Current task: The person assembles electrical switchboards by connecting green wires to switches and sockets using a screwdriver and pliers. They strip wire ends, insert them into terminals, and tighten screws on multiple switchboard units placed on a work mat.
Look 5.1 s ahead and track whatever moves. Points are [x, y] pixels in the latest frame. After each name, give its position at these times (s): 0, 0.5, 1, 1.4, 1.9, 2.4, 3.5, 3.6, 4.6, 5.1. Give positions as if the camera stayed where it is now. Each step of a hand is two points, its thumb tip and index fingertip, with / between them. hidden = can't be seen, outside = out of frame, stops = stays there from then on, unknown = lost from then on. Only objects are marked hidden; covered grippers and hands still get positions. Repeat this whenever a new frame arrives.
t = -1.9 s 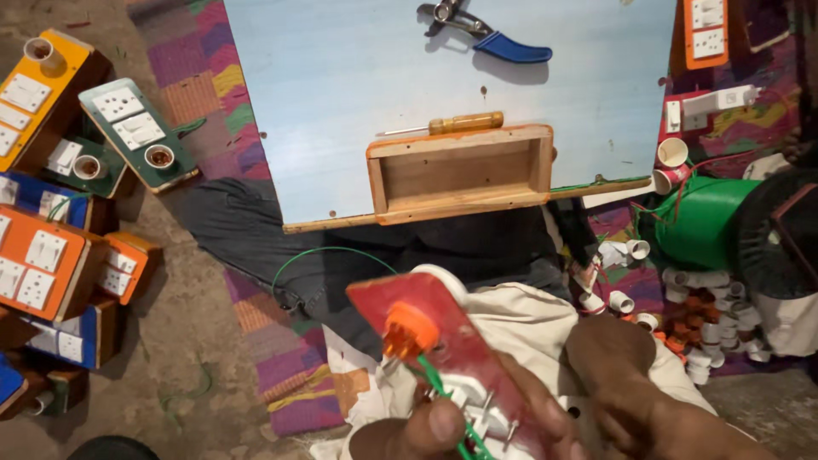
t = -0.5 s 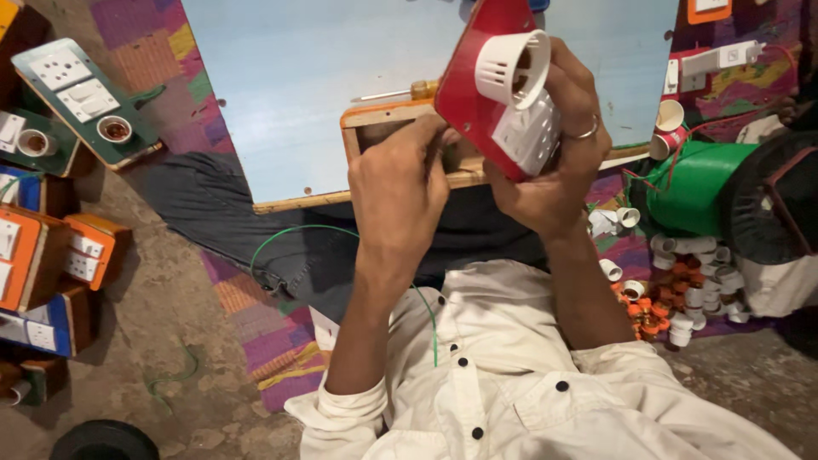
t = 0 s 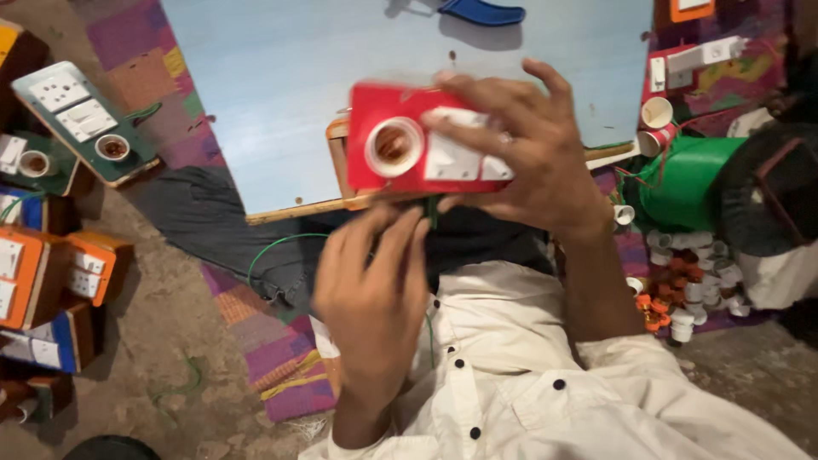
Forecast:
red switchboard faceplate with bulb holder: [432, 141] [426, 151] [428, 149] [431, 118] [175, 191] outside hidden hidden hidden hidden
wooden switchboard box: [415, 164] [449, 160] [459, 151] [459, 122] [165, 258] outside hidden hidden hidden hidden
orange switchboard faceplate: [691, 6] [691, 6] outside [610, 21] [462, 129] [473, 110] [441, 145] [440, 151] [438, 150] [455, 148]
wooden switchboard box: outside outside outside outside [455, 139] [455, 116] hidden hidden hidden hidden
white bulb holder ring: hidden hidden hidden hidden hidden hidden hidden hidden [638, 274] [579, 273]
left hand: [423, 227]/[409, 201] [413, 143]/[389, 111] [452, 163]/[397, 98] [476, 161]/[409, 68] [111, 302]/[147, 240] outside [440, 204]/[412, 125] [441, 205]/[407, 124] [441, 205]/[391, 121] [589, 292]/[596, 253]
right hand: [442, 209]/[434, 122] [463, 225]/[489, 111] outside outside [481, 182]/[480, 120] [477, 158]/[494, 102] [626, 230]/[626, 218] [616, 262]/[614, 243] [618, 256]/[626, 251] [570, 282]/[561, 260]

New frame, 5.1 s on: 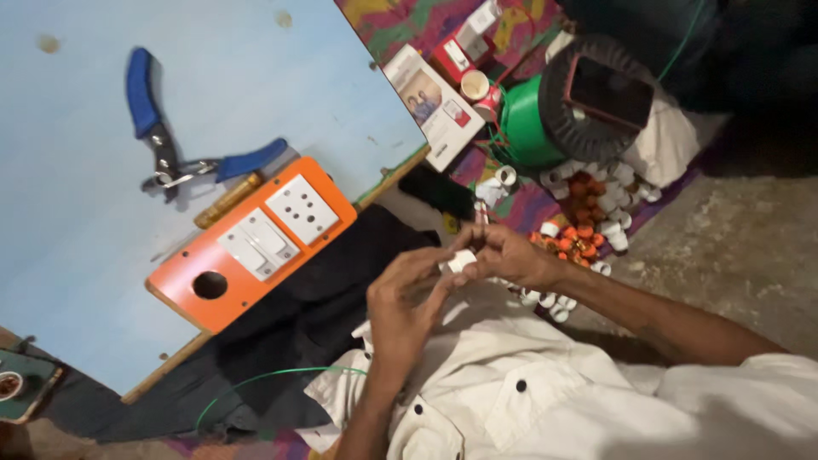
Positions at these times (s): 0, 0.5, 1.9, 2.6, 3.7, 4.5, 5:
orange switchboard faceplate: [253, 245] [253, 245] [253, 245] [253, 245] [286, 317] [345, 374] [354, 364]
white bulb holder ring: [461, 261] [480, 297] hidden [403, 306] [324, 300] [345, 323] [344, 334]
orange bulb holder core: hidden hidden hidden hidden [267, 367] [305, 358] [320, 355]
left hand: [465, 277]/[451, 243] [485, 318]/[463, 305] [456, 283]/[436, 297] [366, 272]/[390, 255] [284, 372]/[248, 366] [315, 375]/[280, 345] [324, 367]/[305, 334]
right hand: [466, 268]/[454, 252] [486, 303]/[469, 289] [546, 185]/[558, 182] [404, 309]/[399, 278] [333, 384]/[235, 304] [344, 343]/[324, 326] [353, 348]/[326, 323]

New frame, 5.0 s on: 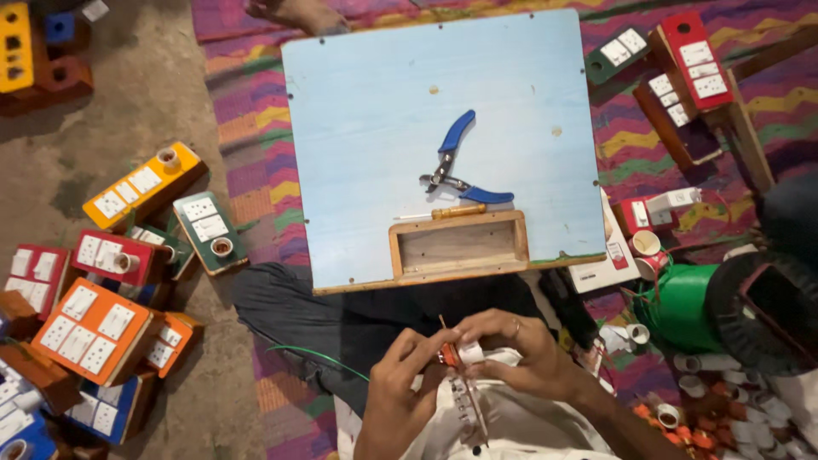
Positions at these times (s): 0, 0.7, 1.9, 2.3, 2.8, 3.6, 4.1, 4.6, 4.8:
orange switchboard faceplate: [464, 381] [471, 378] [471, 372] [462, 373] [458, 372] [448, 376] [477, 385] [476, 393] [458, 380]
white bulb holder ring: [470, 353] [481, 342] [485, 335] [471, 342] [467, 343] [447, 341] [495, 354] [487, 364] [460, 361]
orange bulb holder core: [449, 354] [459, 352] [462, 334] [447, 345] [444, 347] [427, 347] [475, 365] hidden hidden
left hand: [441, 367]/[453, 330] [453, 369]/[465, 329] [453, 356]/[462, 312] [442, 358]/[454, 325] [438, 360]/[451, 331] [427, 360]/[431, 329] [467, 382]/[481, 346] [478, 409]/[480, 373] [452, 391]/[440, 368]
right hand: [470, 369]/[463, 336] [481, 363]/[471, 327] [488, 355]/[478, 317] [474, 358]/[466, 320] [479, 341]/[469, 310] [471, 337]/[442, 287] [507, 323]/[488, 329] [485, 374]/[470, 369] [475, 407]/[463, 364]

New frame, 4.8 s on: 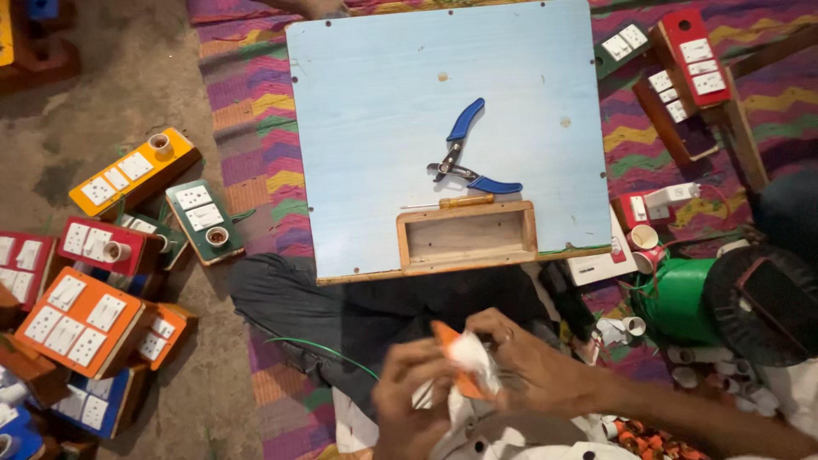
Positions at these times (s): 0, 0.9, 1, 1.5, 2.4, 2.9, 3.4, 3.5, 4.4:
orange switchboard faceplate: [468, 371] [471, 234] stops
blue-handled wire stripper pliers: [460, 162] [460, 162] [460, 162] [460, 162] [575, 280] [530, 309] [535, 299] [524, 250] [441, 134]
long green wire: [332, 351] [332, 351] [332, 351] [347, 356] [541, 274] [503, 283] [467, 341] [459, 287] [490, 237]
left hand: [461, 381]/[451, 358] [439, 247]/[405, 209] [434, 254]/[400, 216] [372, 384]/[389, 355] [524, 292]/[519, 271] [505, 287]/[495, 276] [501, 287]/[455, 320] [497, 269]/[458, 301] [510, 247]/[495, 236]
right hand: [485, 397]/[471, 355] [520, 236]/[527, 191] [517, 234]/[520, 191] [522, 190]/[508, 159] [569, 309]/[556, 289] [509, 325]/[515, 278] [514, 322]/[522, 309] [494, 261]/[515, 220] [547, 236]/[562, 217]

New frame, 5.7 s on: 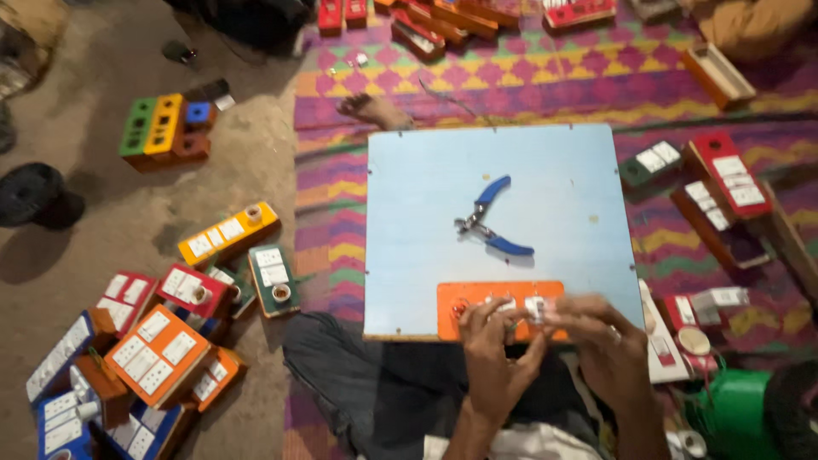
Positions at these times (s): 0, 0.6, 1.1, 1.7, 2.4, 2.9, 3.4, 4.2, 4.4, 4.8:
blue-handled wire stripper pliers: [483, 224] [483, 224] [483, 224] [483, 224] [483, 224] [483, 224] [487, 212] [527, 366] [526, 362] [537, 380]
yellow-handled screwdriver: hidden [565, 330] [563, 329] [574, 319] [564, 327] [525, 244] [459, 277] stops
long green wire: hidden hidden hidden hidden hidden hidden hidden [503, 321] [503, 321] [510, 355]
left hand: [542, 331]/[515, 329] [515, 346]/[518, 324] [522, 349]/[528, 320] [524, 329]/[538, 311] [530, 332]/[534, 306] [538, 319]/[534, 315] [544, 310]/[532, 302] [495, 336]/[487, 325] [504, 333]/[495, 320] [513, 358]/[505, 341]
right hand: [550, 338]/[548, 322] [557, 345]/[560, 346] [592, 344]/[578, 336] [566, 335]/[570, 308] [561, 341]/[559, 320] [535, 242]/[559, 231] [483, 252]/[476, 185] [527, 383]/[509, 376] [513, 374]/[509, 373] [527, 389]/[533, 365]

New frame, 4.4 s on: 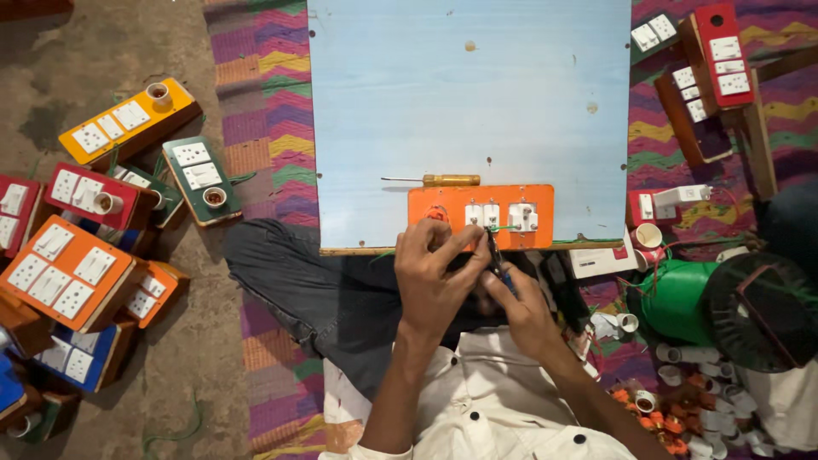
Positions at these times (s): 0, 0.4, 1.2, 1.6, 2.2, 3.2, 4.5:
blue-handled wire stripper pliers: [501, 268] [516, 290] [561, 253] [563, 241] [561, 232] [475, 116] [475, 116]
yellow-handled screwdriver: [436, 180] [436, 180] [436, 180] [436, 180] [436, 180] [456, 174] [518, 252]
long green wire: [486, 230] [491, 268] [508, 229] hidden hidden hidden [472, 236]
left hand: [485, 243]/[477, 230] [495, 270]/[488, 252] [523, 227]/[523, 217] [509, 223]/[511, 220] [535, 224]/[526, 210] [507, 221]/[489, 217] [481, 233]/[479, 237]
right hand: [486, 280]/[479, 277] [503, 297]/[511, 273] [544, 260]/[568, 213] [551, 263]/[566, 213] [551, 251]/[560, 222] [489, 174]/[489, 167] [500, 249]/[515, 243]

